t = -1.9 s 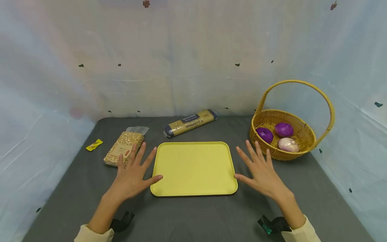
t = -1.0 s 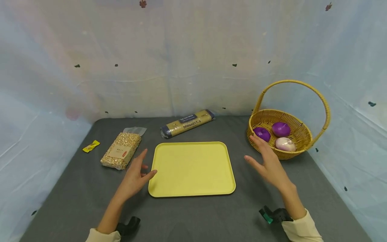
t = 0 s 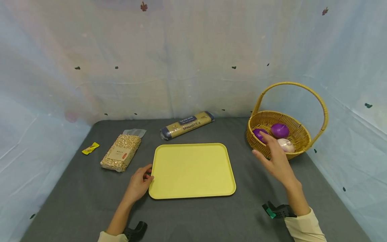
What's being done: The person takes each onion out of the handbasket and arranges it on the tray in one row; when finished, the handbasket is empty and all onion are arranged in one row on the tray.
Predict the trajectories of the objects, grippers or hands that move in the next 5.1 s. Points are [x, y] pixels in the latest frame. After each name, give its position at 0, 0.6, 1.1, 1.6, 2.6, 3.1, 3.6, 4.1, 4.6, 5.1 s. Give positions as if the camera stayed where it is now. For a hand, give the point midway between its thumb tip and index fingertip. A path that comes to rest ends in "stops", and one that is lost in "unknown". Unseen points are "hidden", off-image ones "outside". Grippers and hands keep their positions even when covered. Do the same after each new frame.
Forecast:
right hand: [255, 143] [259, 139] [264, 137] [267, 133] [272, 128] [274, 126] [274, 125] [275, 123] [277, 120] [279, 119]

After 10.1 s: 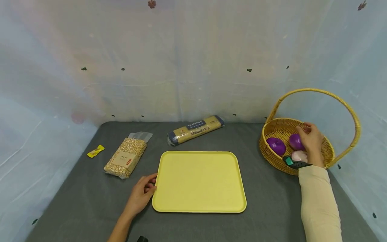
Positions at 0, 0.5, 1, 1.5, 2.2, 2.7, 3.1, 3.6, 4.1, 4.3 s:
purple onion: [298, 141] [298, 141] [298, 141] [298, 141] [299, 133] [299, 128] [296, 126] [288, 126] [277, 127] [271, 129]
right hand: [302, 125] [299, 131] [296, 135] [295, 137] [296, 128] [295, 123] [292, 120] [283, 120] [270, 122] [264, 124]

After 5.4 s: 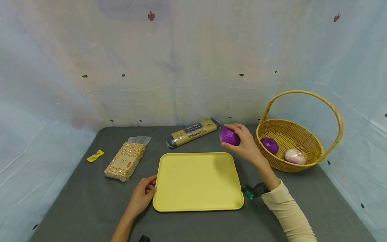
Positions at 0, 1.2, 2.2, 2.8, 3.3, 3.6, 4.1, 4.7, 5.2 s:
purple onion: [230, 137] [194, 152] [176, 161] [172, 166] [170, 168] stops
right hand: [221, 136] [184, 152] [166, 162] [163, 166] [161, 168] stops

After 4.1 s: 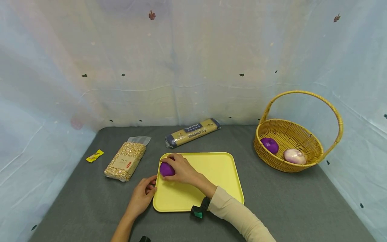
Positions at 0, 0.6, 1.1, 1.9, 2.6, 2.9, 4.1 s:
right hand: [159, 170] [159, 170] [159, 169] [164, 164] [175, 156] [182, 152] [218, 140]

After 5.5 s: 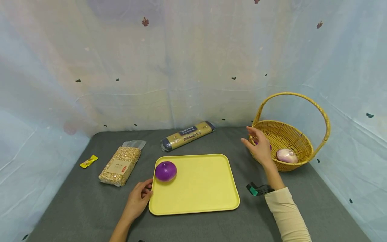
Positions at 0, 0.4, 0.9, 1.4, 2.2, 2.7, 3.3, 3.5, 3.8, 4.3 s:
right hand: [243, 134] [247, 133] [252, 132] [255, 132] [260, 133] [261, 133] stops

